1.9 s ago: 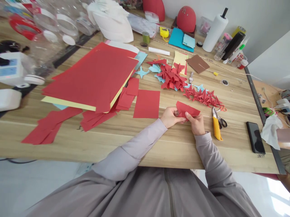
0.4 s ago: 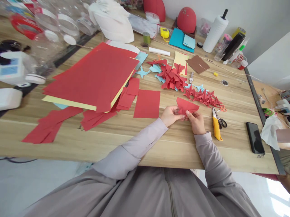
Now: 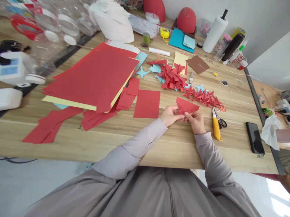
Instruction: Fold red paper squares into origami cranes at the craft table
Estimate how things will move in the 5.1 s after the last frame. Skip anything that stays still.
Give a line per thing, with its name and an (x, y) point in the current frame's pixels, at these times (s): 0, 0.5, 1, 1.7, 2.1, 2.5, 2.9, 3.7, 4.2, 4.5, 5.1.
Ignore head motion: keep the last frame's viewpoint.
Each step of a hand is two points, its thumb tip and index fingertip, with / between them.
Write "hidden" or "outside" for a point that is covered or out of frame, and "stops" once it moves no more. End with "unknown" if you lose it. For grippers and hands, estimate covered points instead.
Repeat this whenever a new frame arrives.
folded red origami paper: (187, 107) (187, 107) (186, 108) (186, 109) (186, 110) (186, 109) (185, 110) (184, 113) (183, 113) (183, 110) (187, 108)
left hand: (188, 117)/(186, 113) (186, 113)/(182, 108) (186, 113)/(183, 108) (186, 111)/(182, 111) (182, 104)/(178, 112) (188, 112)/(183, 110) (189, 118)/(185, 113) (191, 122)/(186, 117) stops
right hand: (184, 112)/(185, 118) (188, 110)/(189, 117) (181, 115)/(183, 118) (180, 116)/(183, 120) (180, 116)/(182, 120) (181, 116)/(183, 119) (185, 112)/(185, 114) (191, 109)/(192, 119) (194, 109)/(192, 118) (189, 110)/(189, 117) (186, 112)/(188, 115)

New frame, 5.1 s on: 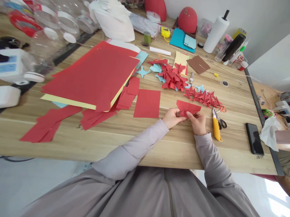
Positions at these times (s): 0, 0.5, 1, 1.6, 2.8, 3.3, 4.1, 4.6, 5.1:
left hand: (191, 120)/(186, 116) (190, 121)/(185, 117) (189, 117)/(184, 114) (188, 116)/(184, 113) (188, 116)/(181, 115) (187, 113)/(179, 113) (177, 100)/(176, 111) (186, 111)/(182, 109) (179, 108)/(178, 96)
right hand: (187, 112)/(188, 115) (187, 111)/(188, 119) (186, 112)/(188, 118) (184, 114)/(187, 117) (188, 111)/(186, 115) (180, 117)/(184, 122) (180, 118)/(183, 123) (184, 114)/(184, 116) (193, 108)/(192, 111)

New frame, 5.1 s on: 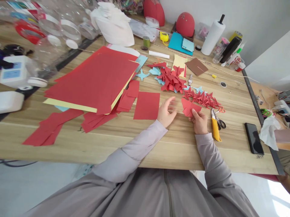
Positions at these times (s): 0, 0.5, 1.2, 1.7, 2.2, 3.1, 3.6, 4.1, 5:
folded red origami paper: (190, 108) (182, 110) (184, 115) (182, 111) (181, 114) (179, 118) (180, 116) stops
left hand: (178, 109)/(177, 98) (179, 107)/(180, 106) (181, 112)/(183, 109) (179, 113)/(181, 108) (178, 114)/(180, 112) (180, 115)/(178, 114) (180, 113)/(179, 112) stops
right hand: (192, 109)/(191, 112) (195, 109)/(193, 112) (189, 112)/(189, 109) (185, 114)/(186, 109) (183, 114)/(183, 112) (181, 115)/(182, 114) (182, 115)/(184, 111) (182, 114)/(185, 114) (183, 115)/(187, 113)

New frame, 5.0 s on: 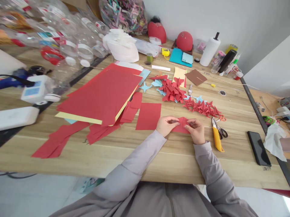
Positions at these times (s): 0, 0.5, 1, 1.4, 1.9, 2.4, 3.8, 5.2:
left hand: (179, 123)/(179, 121) (179, 123)/(179, 122) (180, 123)/(179, 123) (182, 123)/(180, 123) (179, 116)/(177, 121) (182, 121)/(176, 119) (181, 119)/(179, 118) (182, 122)/(179, 122)

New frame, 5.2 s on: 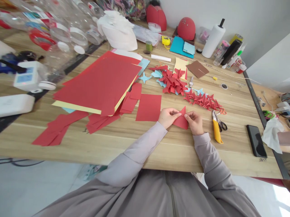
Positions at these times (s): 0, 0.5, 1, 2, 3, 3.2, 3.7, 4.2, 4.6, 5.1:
folded red origami paper: (182, 119) (182, 120) (181, 119) (182, 119) (182, 122) (182, 121) (183, 120) (187, 114) (189, 117) (188, 119)
left hand: (183, 114)/(180, 114) (182, 114)/(180, 114) (182, 114)/(177, 113) (182, 115)/(179, 110) (184, 116)/(183, 111) (184, 117)/(183, 111) (184, 116)/(183, 112) (182, 114)/(177, 111) (183, 116)/(179, 115) (187, 121)/(187, 116)
right hand: (184, 114)/(186, 116) (184, 115)/(186, 117) (183, 114)/(187, 114) (189, 112)/(187, 112) (185, 115)/(185, 120) (186, 115)/(186, 120) (186, 115)/(185, 120) (186, 116)/(186, 111) (184, 117)/(184, 114) (186, 119)/(186, 117)

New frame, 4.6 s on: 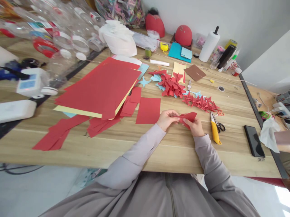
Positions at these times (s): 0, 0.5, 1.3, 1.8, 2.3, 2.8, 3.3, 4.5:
left hand: (182, 118)/(178, 117) (186, 123)/(186, 118) (185, 120)/(182, 119) (185, 121)/(183, 121) (186, 121)/(183, 122) (185, 122)/(182, 122) (185, 118)/(184, 120) (186, 125)/(185, 123)

